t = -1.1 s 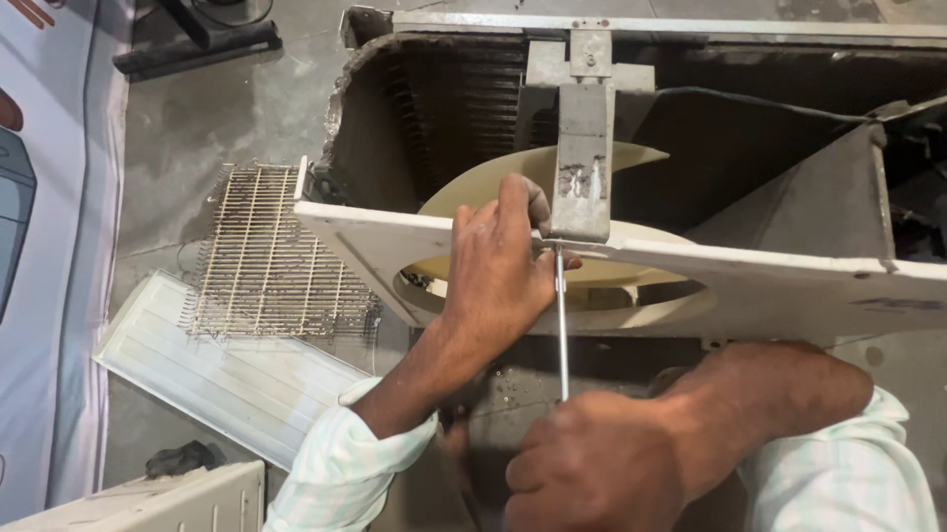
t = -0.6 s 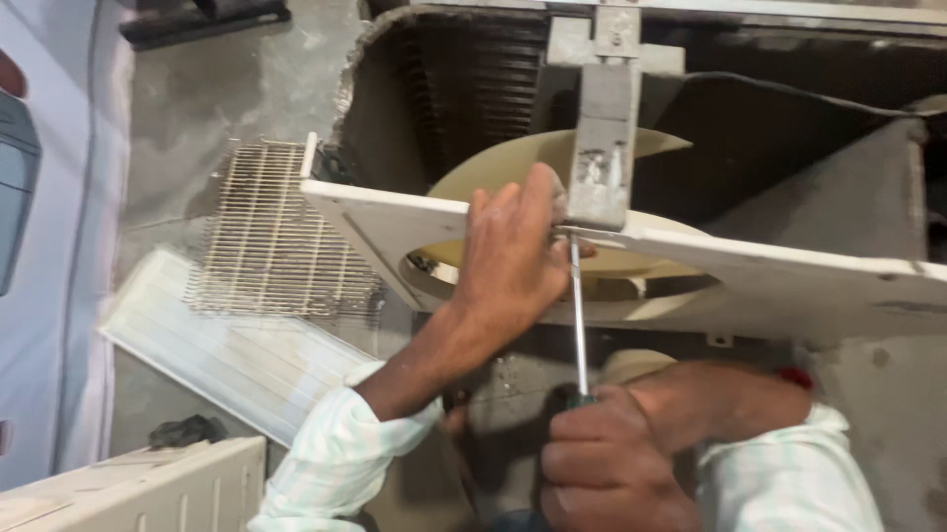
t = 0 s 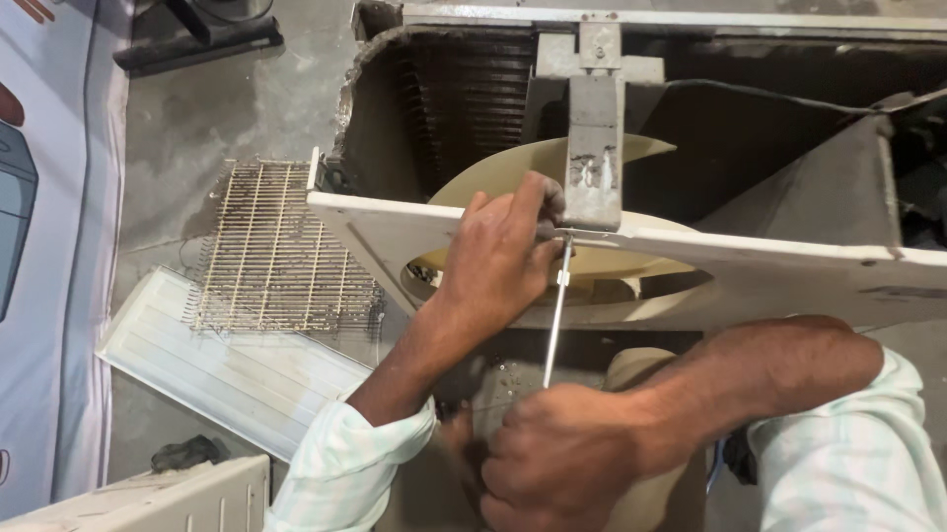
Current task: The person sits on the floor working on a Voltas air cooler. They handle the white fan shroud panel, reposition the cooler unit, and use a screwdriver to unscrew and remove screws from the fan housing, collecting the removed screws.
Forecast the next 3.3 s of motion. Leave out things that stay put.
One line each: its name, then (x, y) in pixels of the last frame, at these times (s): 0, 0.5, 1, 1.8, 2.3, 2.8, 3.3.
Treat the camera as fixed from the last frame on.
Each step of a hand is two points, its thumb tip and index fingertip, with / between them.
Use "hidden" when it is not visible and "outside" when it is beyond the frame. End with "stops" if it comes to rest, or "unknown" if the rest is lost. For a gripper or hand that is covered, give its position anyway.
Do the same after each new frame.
green-handled screwdriver: (549, 372) (545, 385) (555, 397) (561, 406) (562, 406) (576, 381) (543, 376)
left hand: (564, 246)/(555, 204) (563, 246)/(547, 225) (561, 249)/(545, 227) (558, 251)/(548, 237) (559, 251)/(546, 237) (567, 240)/(566, 207) (579, 235)/(556, 223)
right hand: (518, 516)/(536, 485) (506, 473)/(531, 457) (532, 485)/(544, 468) (554, 505)/(570, 478) (543, 463)/(582, 467) outside/(542, 524) (488, 527)/(500, 472)

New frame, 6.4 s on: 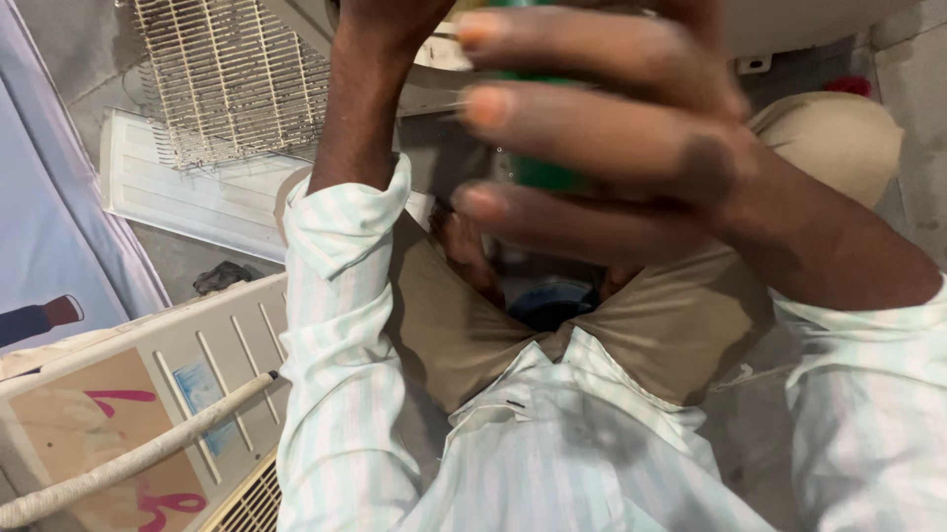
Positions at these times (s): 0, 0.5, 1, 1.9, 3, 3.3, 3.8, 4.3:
green-handled screwdriver: (536, 89) (628, 107) (556, 163) (539, 163) (531, 154) (529, 152) (517, 142) (592, 105)
right hand: (504, 240)/(464, 242) (638, 50)/(623, 37) (561, 169)/(557, 153) (526, 167)/(532, 153) (511, 156)/(525, 152) (510, 151)/(523, 149) (492, 144)/(494, 137) (576, 4)/(557, 10)

